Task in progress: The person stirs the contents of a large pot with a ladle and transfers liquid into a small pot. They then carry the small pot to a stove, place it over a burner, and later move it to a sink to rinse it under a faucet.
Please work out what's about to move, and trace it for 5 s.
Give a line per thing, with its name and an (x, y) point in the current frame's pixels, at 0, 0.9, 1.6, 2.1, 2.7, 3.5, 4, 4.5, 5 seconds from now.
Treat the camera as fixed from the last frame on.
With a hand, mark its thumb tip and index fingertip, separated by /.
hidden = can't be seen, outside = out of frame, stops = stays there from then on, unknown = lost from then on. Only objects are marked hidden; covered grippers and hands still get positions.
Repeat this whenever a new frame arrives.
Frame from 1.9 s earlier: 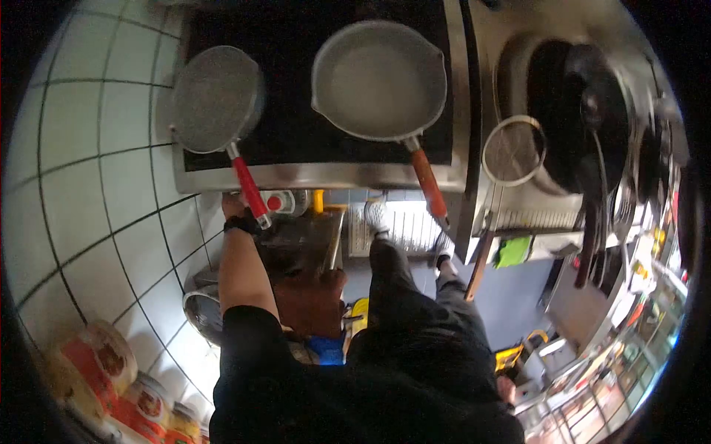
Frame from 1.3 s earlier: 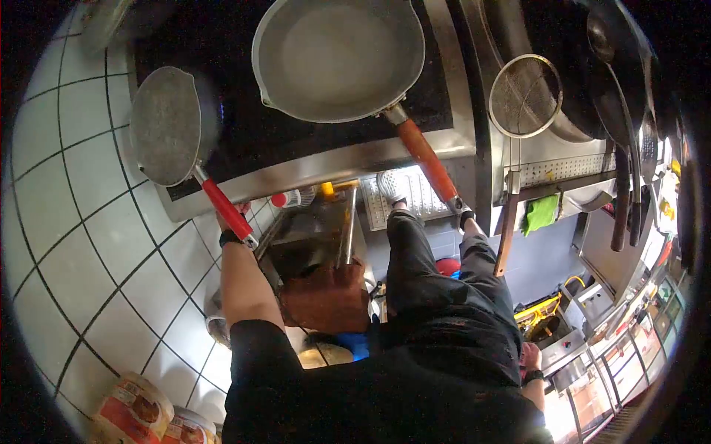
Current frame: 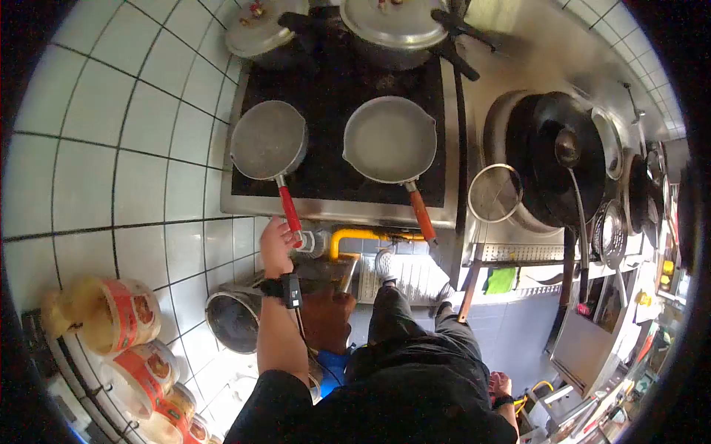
small saucepan with red handle: (269, 141) (269, 142) (264, 133) (459, 172) (629, 329) (585, 429) outside outside outside
left hand: (269, 222)/(276, 221) (302, 199)/(298, 209) (287, 222)/(282, 231) (441, 326)/(432, 329) (594, 387)/(596, 386) (588, 419)/(589, 418) outside outside outside
right hand: (493, 373)/(490, 374) (493, 380)/(488, 383) (485, 379)/(481, 380) (466, 388)/(464, 389) (457, 418)/(453, 417) (443, 403)/(440, 403) (457, 405)/(455, 403) (469, 424)/(471, 422) (509, 413)/(506, 412)

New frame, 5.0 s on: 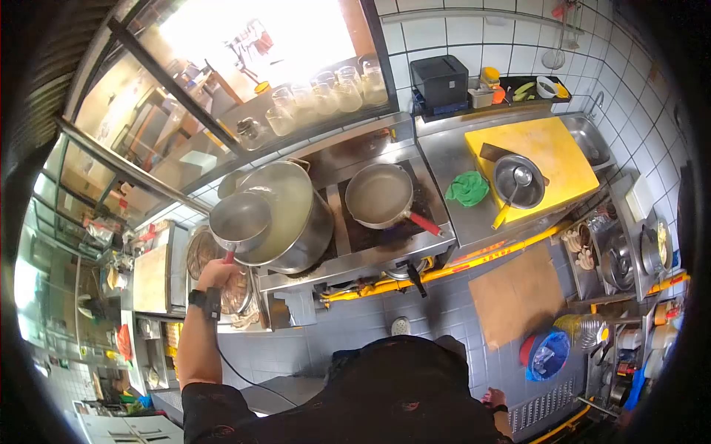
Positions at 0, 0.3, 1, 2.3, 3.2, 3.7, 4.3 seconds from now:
small saucepan with red handle: (240, 222) (234, 209) (224, 193) (613, 150) (579, 143) stops
left hand: (237, 269)/(235, 271) (224, 259)/(222, 262) (218, 244)/(211, 246) (616, 196)/(613, 166) (578, 191)/(566, 167) stops
right hand: (478, 398)/(482, 397) (492, 387)/(490, 389) (517, 371)/(516, 373) (612, 180)/(607, 180) (591, 158)/(592, 158) (595, 121)/(594, 119) (601, 143)/(600, 135)

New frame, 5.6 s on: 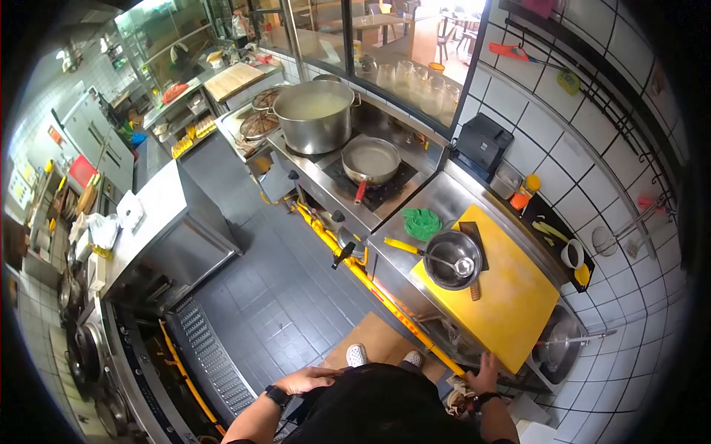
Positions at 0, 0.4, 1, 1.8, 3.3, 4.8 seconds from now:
left hand: (334, 381)/(341, 374) (329, 420)/(349, 389) (363, 417)/(381, 388) (354, 416)/(374, 387) (343, 421)/(366, 390) (338, 418)/(359, 390)
right hand: (469, 374)/(486, 354) (449, 416)/(444, 399) (462, 418)/(458, 402) (464, 417)/(459, 403) unknown

